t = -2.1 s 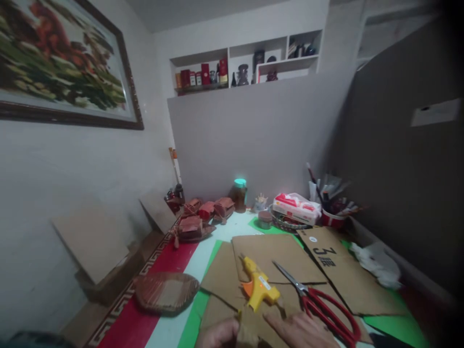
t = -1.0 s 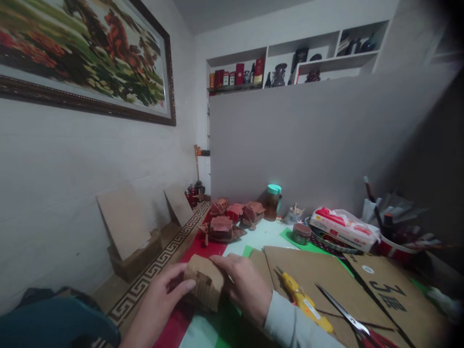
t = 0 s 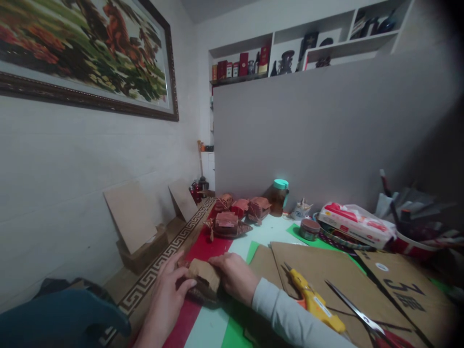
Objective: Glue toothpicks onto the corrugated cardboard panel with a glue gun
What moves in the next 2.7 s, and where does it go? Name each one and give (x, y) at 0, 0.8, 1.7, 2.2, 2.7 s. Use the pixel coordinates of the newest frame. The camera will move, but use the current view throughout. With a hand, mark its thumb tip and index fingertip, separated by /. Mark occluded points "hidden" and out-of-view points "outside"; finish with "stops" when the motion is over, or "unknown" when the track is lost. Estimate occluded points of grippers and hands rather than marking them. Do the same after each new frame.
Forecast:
slotted corrugated cardboard panel: (204, 276) (199, 274) (199, 275) (200, 301) (200, 302)
left hand: (191, 277)/(190, 280) (188, 276)/(188, 270) (175, 263)/(176, 256) (178, 265)/(179, 257) (188, 296)/(183, 283)
right hand: (208, 277)/(209, 272) (206, 290)/(201, 262) (205, 289)/(202, 261) (207, 285)/(207, 260) (228, 299)/(216, 283)

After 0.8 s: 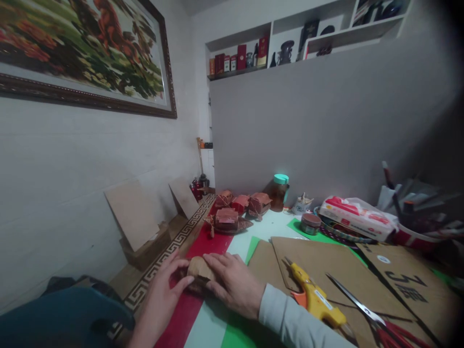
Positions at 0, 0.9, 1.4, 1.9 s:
slotted corrugated cardboard panel: (200, 270) (200, 271) (202, 297) (202, 297)
left hand: (190, 272)/(189, 266) (176, 260)/(177, 253) (179, 262)/(180, 254) (190, 292)/(184, 279)
right hand: (207, 285)/(201, 258) (207, 284)/(203, 257) (208, 280)/(208, 256) (229, 294)/(217, 278)

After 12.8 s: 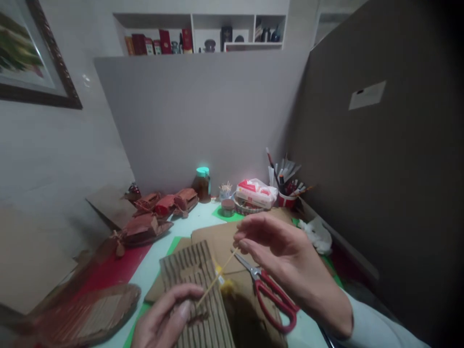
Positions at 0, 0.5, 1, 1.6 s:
slotted corrugated cardboard panel: hidden (204, 333) (212, 335) (228, 334)
wooden toothpick: (217, 277) (219, 317) (222, 332) (236, 329)
right hand: (240, 241)/(239, 232) (248, 315)/(232, 306) outside (251, 340)/outside

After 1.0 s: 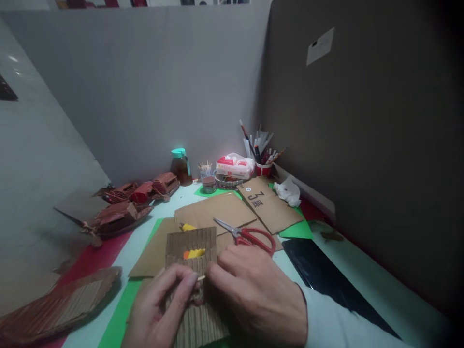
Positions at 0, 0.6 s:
slotted corrugated cardboard panel: (193, 282) (209, 279)
wooden toothpick: (202, 277) (214, 271)
left hand: (194, 278)/(198, 291) (182, 273)/(190, 250)
right hand: (215, 287)/(217, 291) (228, 276)/(235, 294)

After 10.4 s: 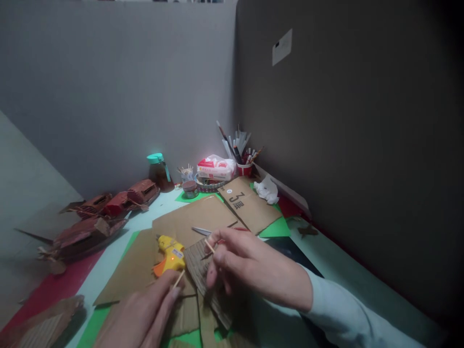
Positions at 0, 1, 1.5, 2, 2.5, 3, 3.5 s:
wooden toothpick: (210, 246) (207, 260) (214, 233) (212, 238) (190, 272) (151, 260) hidden
wooden toothpick: (179, 278) hidden hidden hidden (186, 236) stops
right hand: (216, 252)/(212, 257) (216, 260)/(224, 270) (221, 237)/(222, 247) (227, 243)/(218, 248) (206, 266)/(197, 271) (166, 301)/(171, 313) (150, 309)/(152, 315)

